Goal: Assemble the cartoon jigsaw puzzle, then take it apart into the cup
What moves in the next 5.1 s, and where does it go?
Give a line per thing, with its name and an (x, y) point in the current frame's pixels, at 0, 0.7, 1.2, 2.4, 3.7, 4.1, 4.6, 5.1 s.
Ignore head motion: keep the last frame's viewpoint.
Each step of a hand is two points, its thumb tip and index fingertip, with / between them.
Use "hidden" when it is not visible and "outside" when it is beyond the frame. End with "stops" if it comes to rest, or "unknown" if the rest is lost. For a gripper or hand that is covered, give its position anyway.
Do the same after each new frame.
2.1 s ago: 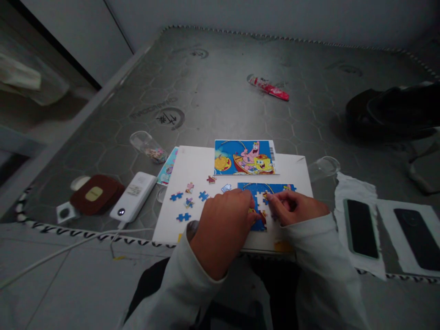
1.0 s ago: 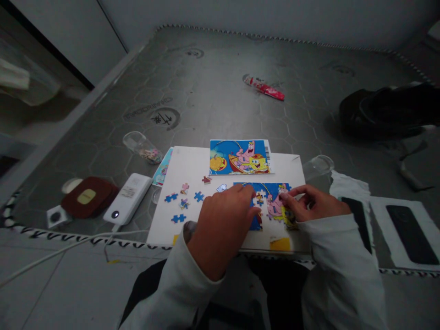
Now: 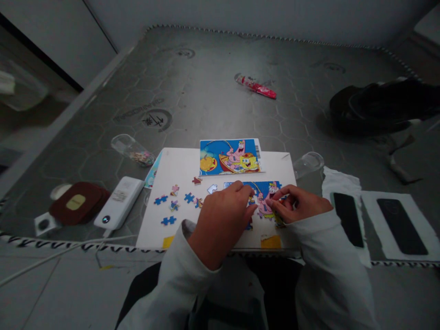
pink and blue puzzle piece: (251, 201) (251, 200) (252, 201) (259, 201) (256, 205) (264, 201) stops
left hand: (253, 206)/(250, 196) (252, 205)/(250, 196) (254, 207)/(251, 197) (256, 202)/(259, 202) (251, 200)/(255, 192) (248, 223)/(243, 213) stops
right hand: (268, 196)/(276, 200) (266, 194)/(276, 200) (267, 195)/(275, 200) (267, 198)/(275, 200) (255, 209)/(257, 209) (263, 201)/(268, 204) stops

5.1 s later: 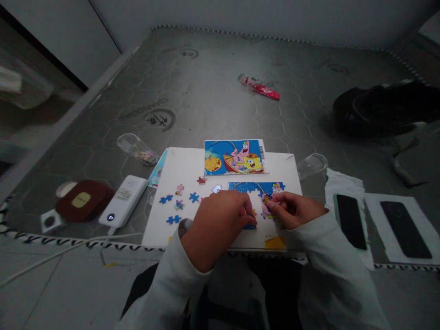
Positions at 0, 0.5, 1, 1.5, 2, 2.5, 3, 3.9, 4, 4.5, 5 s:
red patterned puzzle piece: (201, 181) (201, 181) (201, 181) (200, 181) (205, 186) (258, 223) stops
pink and blue puzzle piece: (267, 199) (261, 206) (263, 202) (263, 202) (264, 202) hidden hidden hidden hidden hidden hidden
left hand: (251, 221)/(248, 215) (256, 205)/(251, 207) (191, 225)/(191, 226) (199, 182)/(197, 177) (205, 186)/(202, 186) (249, 218)/(252, 211) (248, 223)/(247, 220) (249, 221)/(245, 219) (249, 220)/(246, 219) (249, 220)/(247, 220) (246, 224)/(244, 219)
right hand: (267, 201)/(271, 205) (256, 207)/(260, 208) (265, 199)/(267, 200) (262, 199)/(266, 201) (266, 200)/(266, 202) (264, 219)/(265, 223) (265, 216)/(270, 221) (264, 216)/(271, 223) (264, 217)/(271, 223) (262, 219)/(269, 221) (275, 212)/(287, 217)

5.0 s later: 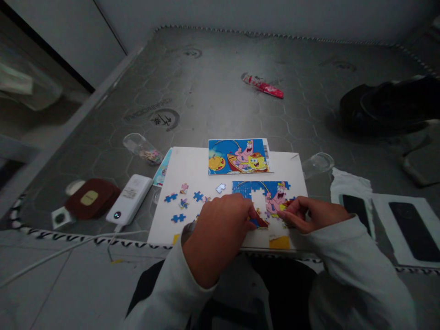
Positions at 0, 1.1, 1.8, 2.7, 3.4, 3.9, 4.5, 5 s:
left hand: (250, 223)/(248, 218) (249, 222)/(249, 217) (179, 187)/(175, 189) (196, 200)/(197, 193) (205, 201)/(207, 197) (207, 197)/(210, 195) (203, 199)/(208, 190) (193, 201)/(201, 191)
right hand: (280, 212)/(292, 217) (272, 214)/(282, 219) (271, 204)/(282, 211) (268, 203)/(279, 209) (273, 200)/(282, 209) stops

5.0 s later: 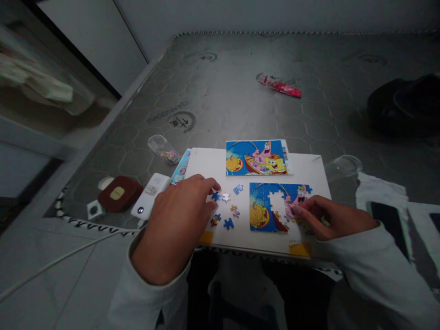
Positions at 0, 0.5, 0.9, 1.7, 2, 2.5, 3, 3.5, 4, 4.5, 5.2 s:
pink and blue puzzle piece: hidden hidden hidden hidden hidden hidden hidden hidden hidden (292, 208) (288, 217)
left hand: (212, 201)/(219, 191) (200, 187)/(198, 186) (187, 191)/(186, 185) (183, 193)/(189, 186) (185, 188)/(191, 185) (196, 191)/(199, 185) (197, 195)/(200, 185) (200, 198)/(201, 188) (210, 221)/(218, 214) (258, 208)/(264, 208) (233, 211)/(238, 213)
right hand: (293, 204)/(302, 213) (292, 206)/(300, 213) (290, 208)/(299, 212) (292, 207)/(300, 212) (292, 207)/(300, 213) (294, 206)/(303, 212) (295, 207)/(303, 212) (294, 206)/(303, 212) (298, 205)/(305, 209) (297, 211)/(298, 213) (290, 218)/(289, 221)

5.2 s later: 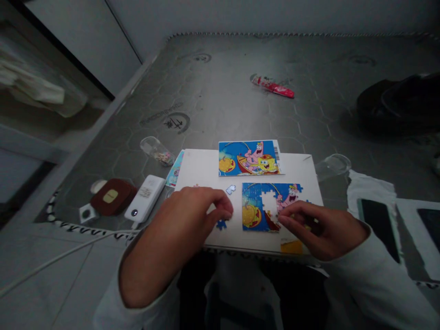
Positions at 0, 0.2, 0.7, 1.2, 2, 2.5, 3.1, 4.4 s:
pink and blue puzzle piece: (278, 216) (279, 216) (281, 205) (283, 210) (282, 210) (282, 209) (278, 213) hidden
pink and yellow puzzle piece: (227, 212) (227, 212) hidden hidden hidden (277, 208) hidden (272, 215)
left hand: (225, 211)/(230, 214) (201, 215)/(206, 221) (229, 215)/(225, 211) (248, 211)/(245, 203) (272, 216)/(279, 186) (275, 218)/(280, 207) (274, 227)/(264, 217) (273, 224)/(263, 215)
right hand: (280, 217)/(281, 220) (284, 212)/(284, 212) (284, 209)/(287, 207) (286, 207)/(289, 210) (287, 210)/(287, 213) (285, 208)/(285, 211) (283, 210)/(283, 214) (276, 214)/(279, 214)

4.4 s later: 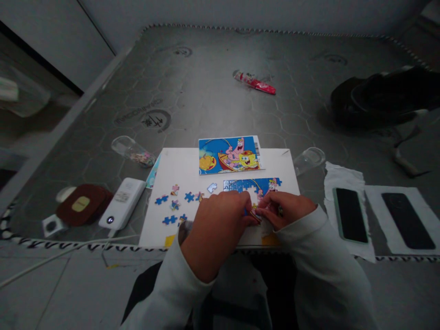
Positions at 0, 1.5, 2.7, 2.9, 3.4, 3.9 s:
left hand: (254, 219)/(245, 211) (252, 204)/(249, 207) (250, 204)/(250, 202) (246, 203)/(248, 199) (254, 216)/(252, 205) (251, 203)/(250, 204)
right hand: (257, 209)/(261, 209) (266, 204)/(270, 202) (263, 211)/(266, 211) stops

